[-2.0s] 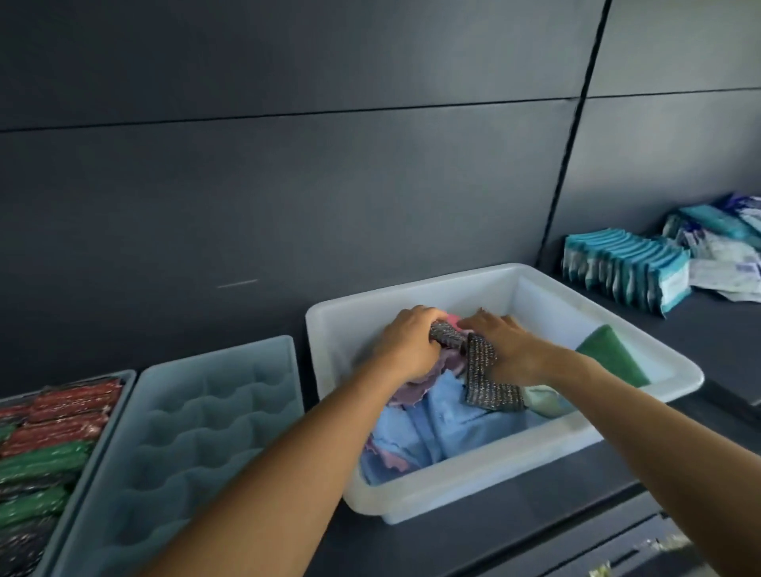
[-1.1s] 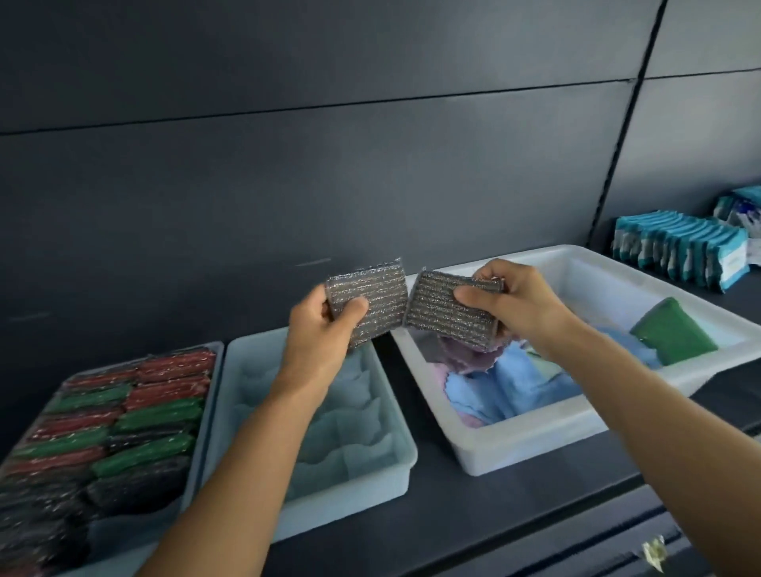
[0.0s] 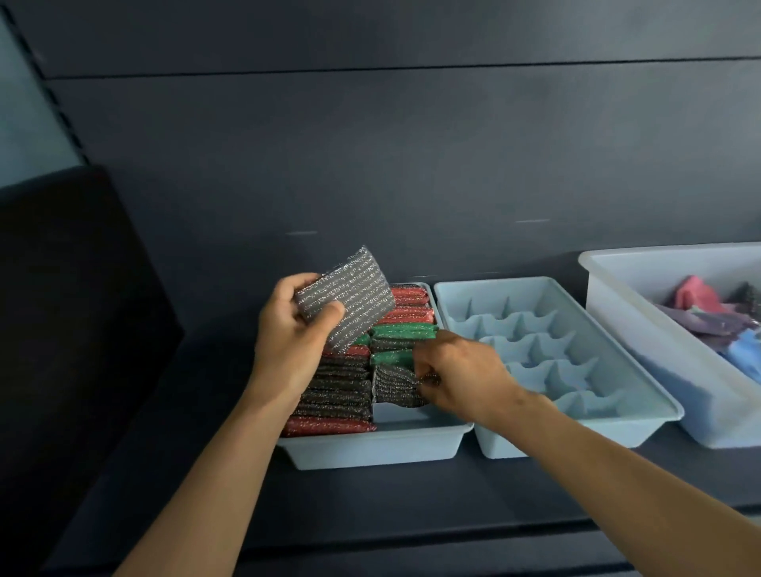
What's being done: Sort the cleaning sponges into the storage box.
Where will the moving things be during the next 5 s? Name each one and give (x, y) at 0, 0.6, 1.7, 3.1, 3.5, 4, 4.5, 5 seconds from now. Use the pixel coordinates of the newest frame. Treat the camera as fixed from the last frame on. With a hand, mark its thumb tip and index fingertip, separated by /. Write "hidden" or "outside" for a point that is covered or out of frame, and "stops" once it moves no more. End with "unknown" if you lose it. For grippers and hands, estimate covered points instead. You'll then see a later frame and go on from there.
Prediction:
dark gray scouring sponge: (347, 299) (410, 387) hidden hidden hidden hidden hidden hidden
dark gray scouring sponge: (750, 299) (750, 299) (750, 299) outside outside outside (579, 289) (449, 407)
green scouring sponge: outside outside outside outside outside outside (643, 274) (529, 309)
left hand: (341, 302)/(323, 274) (407, 394)/(404, 374) (673, 308)/(680, 295) outside outside (749, 251)/(760, 253) (511, 295)/(505, 276) (425, 393)/(432, 375)
right hand: (421, 375)/(413, 364) (427, 388)/(419, 371) (702, 299)/(699, 300) outside outside outside (647, 275)/(650, 282) (542, 310)/(547, 310)

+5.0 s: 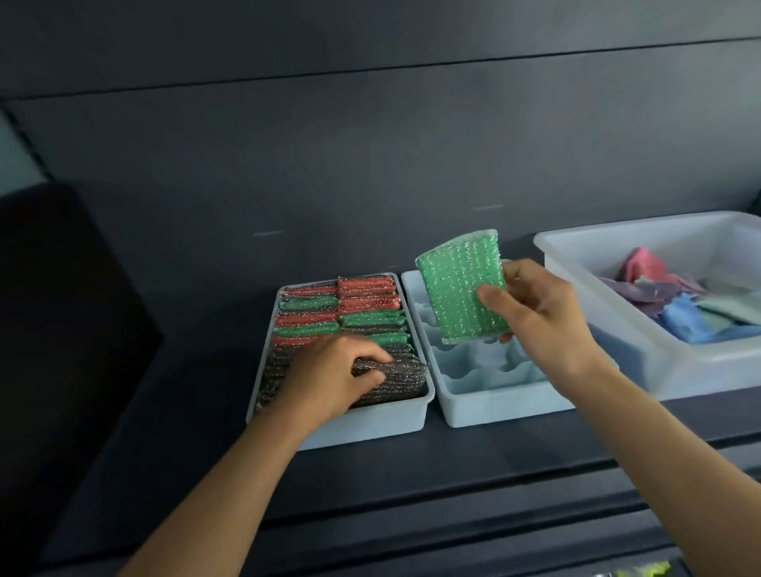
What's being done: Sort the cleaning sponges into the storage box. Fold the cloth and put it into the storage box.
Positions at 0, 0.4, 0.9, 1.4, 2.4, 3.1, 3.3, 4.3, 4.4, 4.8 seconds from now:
dark gray scouring sponge: (390, 376) (347, 372) (347, 372) hidden hidden hidden hidden hidden hidden hidden
green scouring sponge: (464, 285) (400, 369) (370, 395) (378, 401) stops
lilac cloth: (642, 294) (642, 294) (642, 294) (642, 294) (656, 264) (655, 228) (641, 225) (521, 194) (524, 196) (546, 219)
left hand: (385, 371)/(392, 355) (369, 383)/(382, 354) (359, 380)/(374, 363) (439, 319)/(450, 299) (614, 268)/(631, 239) (581, 220)/(604, 188) (603, 213)/(621, 201) (537, 90)/(538, 80) (531, 92)/(533, 82) (518, 83)/(495, 78)
right hand: (480, 287)/(484, 286) (416, 366)/(411, 351) (392, 380)/(379, 376) (477, 324)/(467, 324) (659, 229)/(662, 235) (674, 189)/(695, 180) (664, 179)/(689, 170) (549, 139)/(558, 102) (554, 122)/(557, 122) (548, 101)/(532, 85)

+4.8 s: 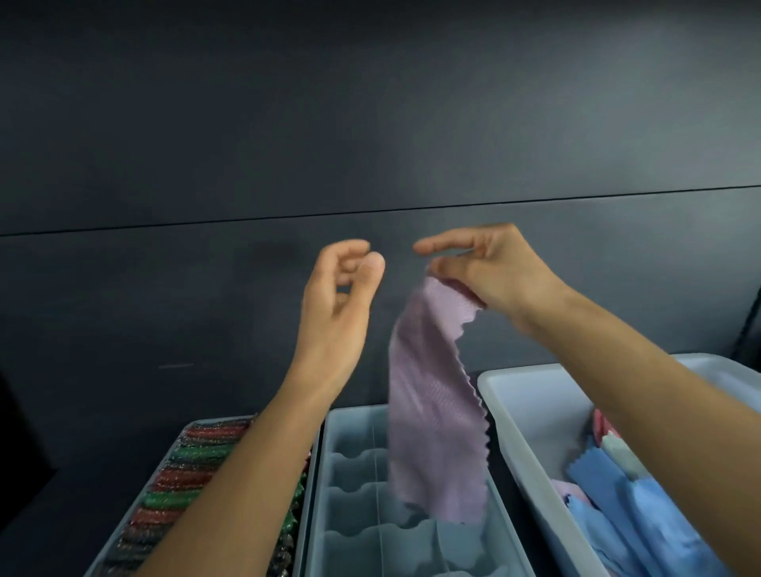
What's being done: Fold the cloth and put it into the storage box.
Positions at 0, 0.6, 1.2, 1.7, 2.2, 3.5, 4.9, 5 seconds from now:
lilac cloth: (436, 399) (417, 378) (408, 342) (405, 364) (401, 370) (431, 328) (383, 359) (394, 364)
left hand: (383, 256)/(371, 243) (407, 309)/(422, 317) (320, 371)/(323, 367) (281, 362)/(287, 368) (308, 374)/(304, 351) (409, 366)/(393, 328) (385, 313)/(386, 314) (388, 322)/(394, 331)
right hand: (433, 266)/(415, 250) (404, 314)/(419, 300) (484, 291)/(486, 305) (514, 341)/(513, 341) (489, 345)/(486, 313) (428, 296)/(425, 297) (391, 350)/(393, 344) (401, 348)/(399, 348)

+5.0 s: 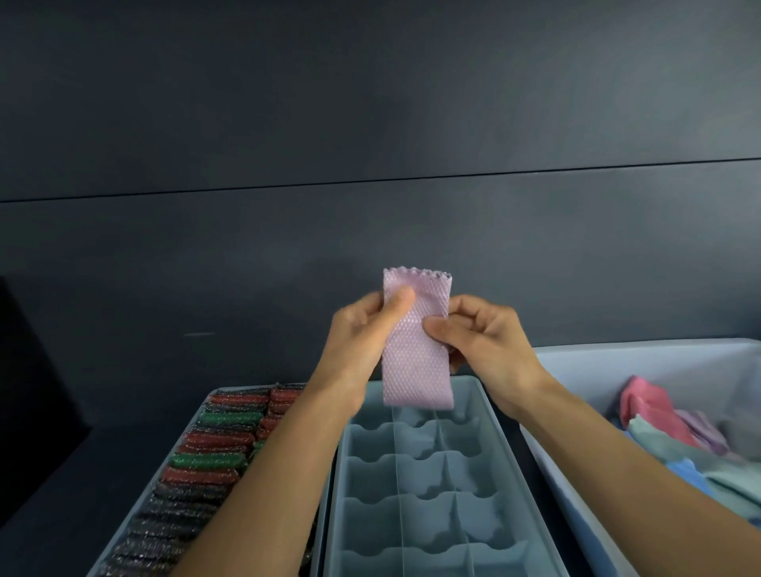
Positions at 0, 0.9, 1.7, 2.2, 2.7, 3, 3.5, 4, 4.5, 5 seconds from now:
lilac cloth: (417, 339) (419, 365) (375, 374) (365, 411) (374, 410) stops
light blue cloth: (606, 450) (606, 450) (606, 450) (606, 450) (606, 450) (606, 450) (645, 471) (605, 304) (540, 336) (487, 356)
left hand: (415, 294)/(420, 305) (416, 361)/(420, 345) (367, 380)/(371, 365) (361, 430)/(356, 369) (361, 421)/(352, 372) (519, 415)/(514, 376) (572, 416)/(569, 388) (568, 254)/(575, 252) (542, 279)/(525, 241) (465, 389)/(483, 398)
right hand: (428, 322)/(425, 322) (436, 341)/(425, 326) (385, 386)/(379, 375) (375, 412)/(370, 402) (376, 401)/(366, 381) (603, 405)/(594, 415) (625, 426)/(616, 415) (588, 239)/(610, 225) (529, 216)/(502, 216) (511, 249)/(542, 259)

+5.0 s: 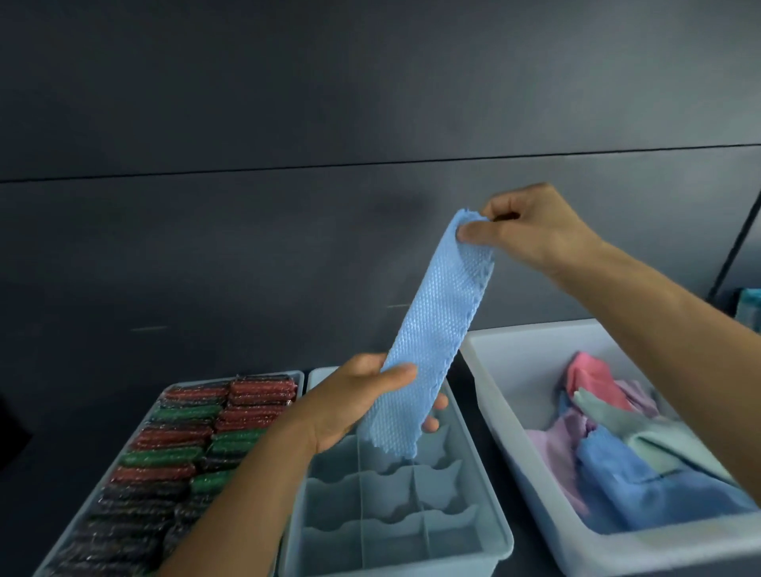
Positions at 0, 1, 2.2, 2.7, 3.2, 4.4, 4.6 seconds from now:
light blue cloth: (430, 333) (395, 334) (391, 366) (380, 368) (370, 361) (368, 393) (368, 397)
left hand: (417, 369)/(435, 377) (362, 303)/(365, 319) (371, 334)/(396, 348) (362, 364)/(372, 346) (361, 369)/(358, 350) (416, 379)/(416, 351) (500, 395)/(496, 361)
right hand: (459, 233)/(486, 242) (403, 315)/(406, 313) (425, 345)/(390, 350) (395, 364)/(380, 348) (377, 371)/(372, 358) (453, 328)/(446, 331) (527, 408)/(517, 403)

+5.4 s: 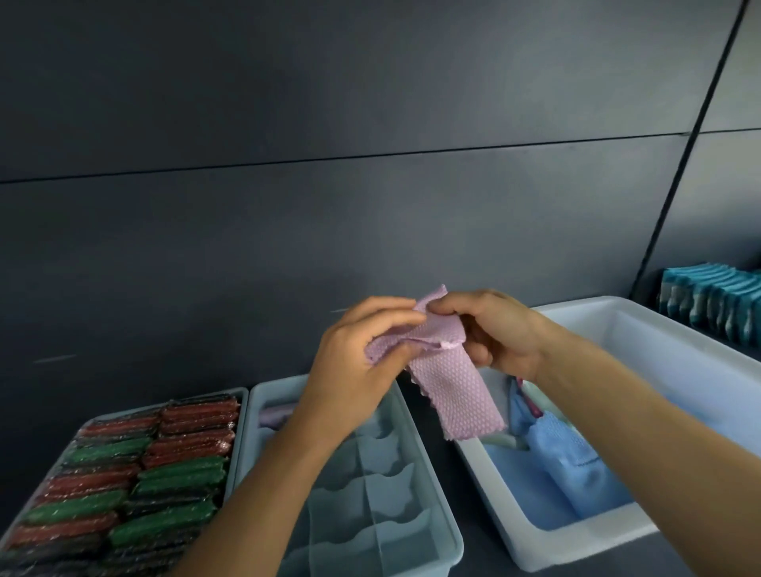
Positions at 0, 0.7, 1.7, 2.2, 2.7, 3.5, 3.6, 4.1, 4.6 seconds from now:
light pink cloth: (442, 363) (302, 372) (304, 343) (306, 378) (303, 388) (308, 406) (311, 401) (307, 385) (322, 352)
left hand: (421, 342)/(426, 313) (335, 280)/(331, 267) (342, 347)/(352, 363) (299, 343)/(340, 370) (313, 360)/(325, 362) (308, 371)/(312, 372) (291, 355)/(314, 348) (315, 376)/(319, 362) (328, 357)/(334, 335)
right hand: (429, 309)/(438, 326) (346, 274)/(364, 304) (323, 229)/(320, 228) (314, 336)/(300, 325) (349, 387)/(301, 366) (340, 362)/(332, 364) (353, 359)/(338, 371) (330, 375)/(319, 367) (349, 343)/(336, 344)

